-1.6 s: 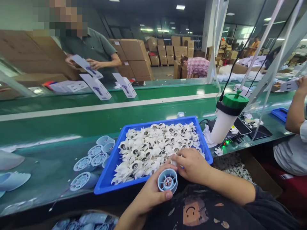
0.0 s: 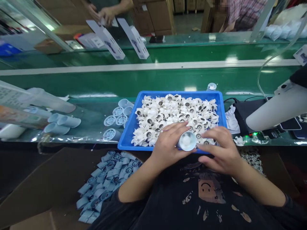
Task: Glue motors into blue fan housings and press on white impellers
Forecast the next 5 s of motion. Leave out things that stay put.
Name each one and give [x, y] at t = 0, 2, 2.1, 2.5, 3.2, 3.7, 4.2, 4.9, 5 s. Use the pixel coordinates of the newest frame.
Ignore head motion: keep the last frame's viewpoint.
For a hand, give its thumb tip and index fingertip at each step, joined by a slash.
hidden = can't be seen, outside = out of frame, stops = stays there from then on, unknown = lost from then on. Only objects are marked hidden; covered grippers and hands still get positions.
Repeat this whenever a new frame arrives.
white glue dispenser with green cap: [281, 107] [299, 120] [300, 121] [306, 126] [285, 121] [277, 118] [295, 70] stops
light blue fan housing: [188, 141] [190, 92] stops
light blue fan housing: hidden [135, 139] [160, 142] [196, 152] [210, 160] [211, 159] [165, 129] [173, 131] [173, 132]
left hand: [194, 148]/[189, 129] [120, 141]/[137, 121] [150, 146]/[163, 127] [203, 165]/[202, 143] [226, 169]/[217, 157] [223, 170]/[218, 150] [175, 134]/[169, 123] [179, 137]/[177, 126] [180, 138]/[177, 126]
right hand: [205, 161]/[201, 149] [290, 136]/[290, 110] [301, 147]/[284, 113] outside/[274, 120] unknown

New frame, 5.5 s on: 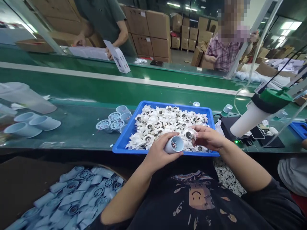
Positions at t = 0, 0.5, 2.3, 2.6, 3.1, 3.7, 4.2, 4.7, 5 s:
white glue dispenser with green cap: [257, 113] [257, 113] [245, 113] [251, 118] [248, 115] [238, 116] [239, 113] [241, 104] [241, 104]
light blue fan housing: [175, 145] [178, 149] [179, 102] stops
light blue fan housing: hidden hidden hidden [119, 84] [186, 148] [202, 158] [201, 157] [158, 133] [159, 134]
white plastic impeller: [190, 135] [182, 151] hidden hidden hidden hidden hidden hidden hidden
left hand: [181, 152]/[177, 138] [188, 154]/[185, 143] [133, 102]/[128, 99] [129, 86]/[111, 73] [195, 161]/[191, 136] [213, 163]/[205, 151] [209, 168]/[206, 141] [168, 136]/[161, 125] [168, 139]/[162, 127]
right hand: [189, 132]/[185, 134] [180, 152]/[178, 151] [245, 120]/[246, 110] [253, 120]/[250, 118] [247, 123]/[232, 116] [265, 113]/[221, 113] [252, 112]/[232, 111] [198, 137]/[195, 133] [197, 128]/[196, 131]

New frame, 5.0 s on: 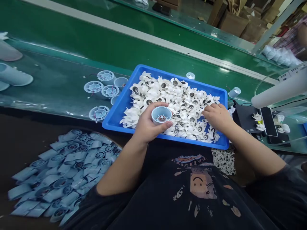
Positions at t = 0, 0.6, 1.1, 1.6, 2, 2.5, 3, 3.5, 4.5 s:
light blue fan housing: [162, 116] [163, 119] [165, 129] [187, 147] [190, 147] [197, 135] [200, 125] [162, 65] [174, 55]
white plastic impeller: hidden [208, 99] [209, 110] [188, 138] [186, 139] [189, 134] [187, 126] hidden hidden
left hand: [174, 125]/[166, 107] [177, 124]/[170, 109] [181, 130]/[170, 112] [195, 143]/[192, 129] [195, 144]/[191, 131] [199, 144]/[193, 125] [194, 138]/[190, 119] [169, 66]/[166, 60] [114, 89]/[107, 80]
right hand: [206, 114]/[203, 116] [208, 111]/[207, 115] [207, 111]/[204, 109] [192, 139]/[186, 135] [193, 144]/[194, 147] [207, 153]/[197, 139] [218, 154]/[202, 139] [215, 152]/[209, 146] [221, 155]/[214, 151]

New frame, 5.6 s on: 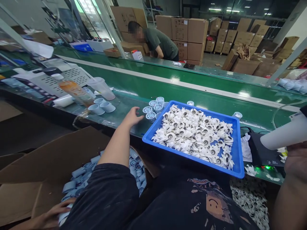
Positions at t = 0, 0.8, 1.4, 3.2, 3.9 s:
white glue dispenser with green cap: hidden [282, 146] [302, 144] [281, 119] [281, 119]
light blue fan housing: hidden [144, 120] [220, 165] [179, 135] [175, 140]
white plastic impeller: hidden hidden hidden [197, 137] [196, 143]
left hand: [141, 116]/[140, 107] [145, 126]/[140, 110] [218, 179]/[224, 156] [188, 143]/[181, 128] [182, 150]/[177, 131]

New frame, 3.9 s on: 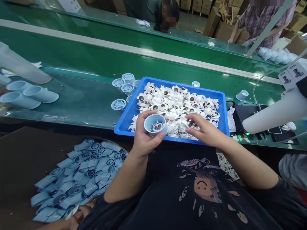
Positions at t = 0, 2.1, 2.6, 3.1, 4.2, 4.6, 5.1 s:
white glue dispenser with green cap: [278, 112] [271, 109] [270, 117] [289, 122] [280, 116] [277, 116] [274, 129]
light blue fan housing: [155, 125] hidden [182, 81] stops
light blue fan housing: hidden hidden hidden [126, 83] [219, 156] [220, 155] [186, 133]
right hand: [184, 129]/[181, 121] [275, 115]/[277, 108] [264, 124]/[265, 112] [295, 129]/[285, 111] outside/[242, 112] outside/[270, 91] outside/[295, 100]

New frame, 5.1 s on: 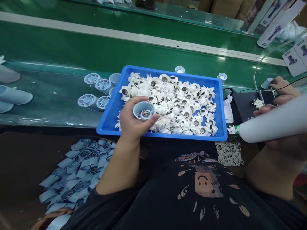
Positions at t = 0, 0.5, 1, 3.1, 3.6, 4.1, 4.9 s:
white glue dispenser with green cap: [278, 120] [269, 93] [269, 93] [269, 93] [284, 98] [293, 102] hidden
light blue fan housing: [175, 131] [152, 114] [150, 111] hidden [173, 68] stops
light blue fan housing: hidden hidden hidden hidden hidden [32, 100] [206, 147]
right hand: outside [191, 129]/[185, 127] [189, 123]/[184, 126] unknown

